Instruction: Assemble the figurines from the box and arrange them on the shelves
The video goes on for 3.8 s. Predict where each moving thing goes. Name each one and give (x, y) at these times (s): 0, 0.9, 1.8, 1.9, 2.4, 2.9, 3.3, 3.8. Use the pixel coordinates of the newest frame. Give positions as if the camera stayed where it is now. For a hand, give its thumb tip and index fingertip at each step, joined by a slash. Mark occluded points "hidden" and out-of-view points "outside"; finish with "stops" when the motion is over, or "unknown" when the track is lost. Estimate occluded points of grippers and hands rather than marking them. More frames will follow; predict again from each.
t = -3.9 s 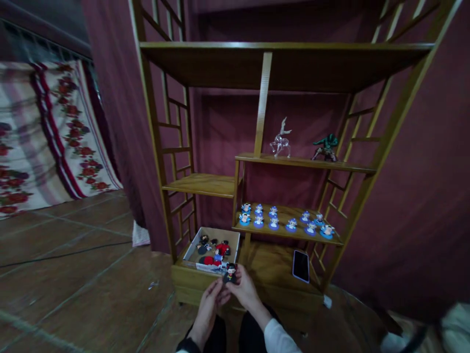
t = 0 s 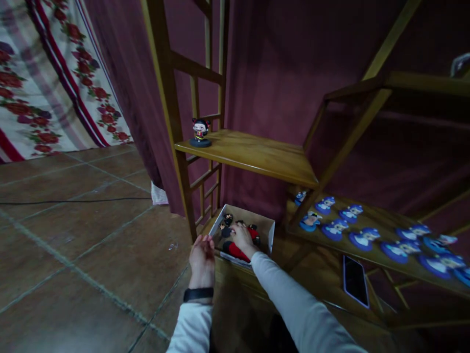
black-haired figurine with buns: (228, 220) (228, 220) (228, 220) (228, 220) (228, 220) (228, 220) (233, 222) (240, 225)
dark round base: (225, 232) (224, 232) (218, 234) (218, 234) (218, 231) (216, 222) stops
left hand: (209, 241)/(203, 235) (218, 235)/(217, 233) (219, 233)/(216, 229) (218, 233)/(215, 230) (219, 231)/(217, 227) (215, 227)/(214, 220) stops
right hand: (233, 233)/(230, 229) (228, 235)/(227, 232) (258, 241)/(253, 238) (257, 241)/(252, 238) (252, 251)/(247, 244) (240, 224)/(235, 221) (228, 223)/(229, 215) (241, 222)/(239, 219)

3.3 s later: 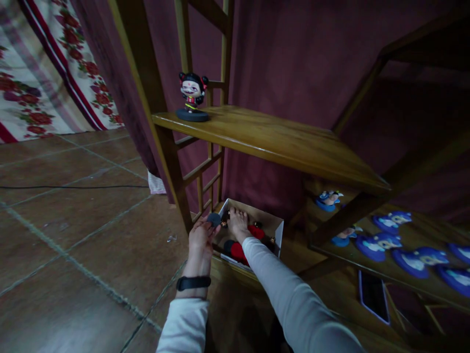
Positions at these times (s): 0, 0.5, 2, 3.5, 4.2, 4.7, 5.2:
black-haired figurine with buns: (236, 219) (244, 224) (262, 241) (252, 235) (254, 246) (261, 278) (291, 349)
dark round base: (214, 220) (216, 221) (249, 243) (246, 243) (249, 254) (262, 286) outside
left hand: (212, 223)/(211, 216) (214, 225)/(212, 219) (254, 239)/(251, 238) (251, 240)/(249, 237) (250, 249)/(246, 248) (255, 279)/(254, 274) (281, 341)/(275, 330)
right hand: (230, 220)/(232, 211) (245, 221)/(243, 217) (260, 243)/(258, 236) (254, 241)/(256, 239) (253, 250)/(255, 250) (279, 291)/(270, 277) outside/(293, 345)

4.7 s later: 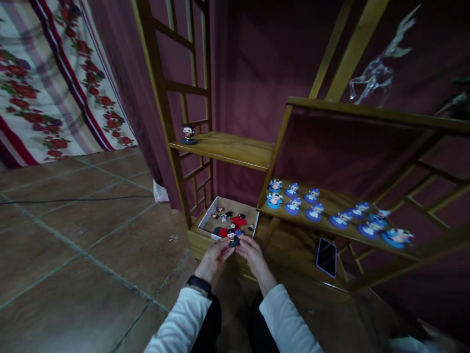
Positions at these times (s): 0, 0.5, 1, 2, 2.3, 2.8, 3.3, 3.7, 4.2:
black-haired figurine with buns: (232, 236) (244, 264) (244, 266) (241, 268) (242, 266) (242, 263) (241, 264) (243, 266) (243, 268)
dark round base: (234, 243) (243, 274) (242, 276) (244, 275) (245, 274) (243, 274) (242, 274) (242, 277) (244, 278)
left hand: (231, 241)/(230, 238) (242, 268)/(240, 264) (243, 270)/(240, 267) (240, 275)/(236, 264) (241, 273)/(238, 264) (240, 266)/(238, 263) (242, 267)/(240, 263) (243, 271)/(241, 266) (245, 273)/(241, 268)
right hand: (242, 241)/(240, 238) (250, 273)/(248, 268) (246, 272)/(248, 270) (245, 275)/(246, 268) (246, 276)/(248, 270) (245, 271)/(247, 270) (248, 270)/(247, 266) (248, 271)/(247, 269) (247, 273)/(248, 271)

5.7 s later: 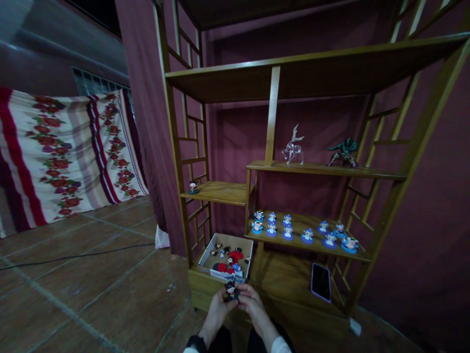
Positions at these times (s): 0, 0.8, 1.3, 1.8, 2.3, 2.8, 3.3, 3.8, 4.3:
black-haired figurine with buns: (231, 289) (224, 192) (234, 190) stops
dark round base: (234, 296) (228, 198) (237, 197) stops
left hand: (241, 302)/(237, 292) (232, 200)/(222, 188) (240, 200)/(234, 187) (240, 199)/(235, 189) (241, 199)/(234, 188) (241, 199)/(231, 184) stops

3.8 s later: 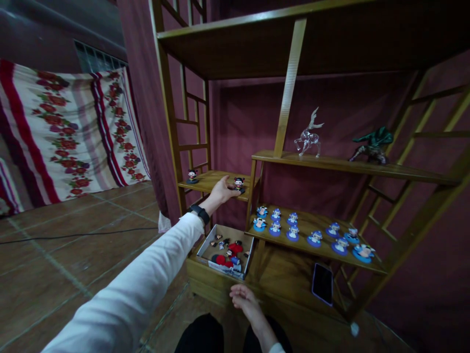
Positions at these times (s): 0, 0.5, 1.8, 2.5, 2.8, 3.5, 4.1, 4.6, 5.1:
dark round base: hidden hidden hidden hidden hidden (229, 265) (230, 253) (207, 243) (202, 240)
left hand: (242, 193)/(229, 176) (241, 193)/(231, 177) (204, 248)/(201, 244) (197, 239)/(195, 235) (199, 239)/(197, 235) (200, 238)/(200, 234) (217, 243)/(216, 240) (212, 243)/(210, 241) (202, 239)/(201, 238)
right hand: (233, 296)/(232, 292) (230, 299)/(231, 294) (238, 268)/(232, 267) (230, 257)/(223, 254) (239, 265)/(233, 271) (231, 267)/(232, 262) (231, 254)/(231, 251) (231, 240)/(230, 242) (227, 240)/(224, 240)

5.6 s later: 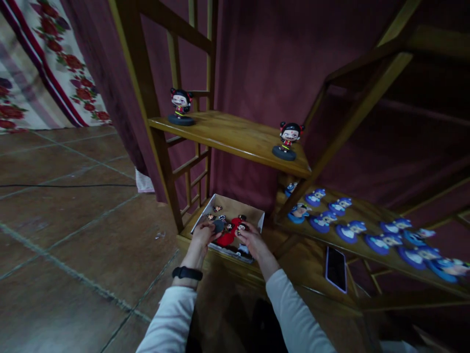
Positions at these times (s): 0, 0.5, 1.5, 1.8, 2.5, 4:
black-haired figurine with buns: (242, 228) (239, 242) (245, 226) (242, 226) (240, 227) (236, 233)
dark round base: (218, 226) (217, 229) (236, 232) (235, 233) (233, 233) (234, 238)
left hand: (218, 226)/(216, 223) (220, 230)/(216, 226) (236, 231)/(234, 230) stops
right hand: (240, 231)/(243, 225) (239, 249)/(237, 238) (242, 229)/(245, 220) (241, 230)/(243, 222) (240, 232)/(241, 222) (239, 231)/(238, 229)

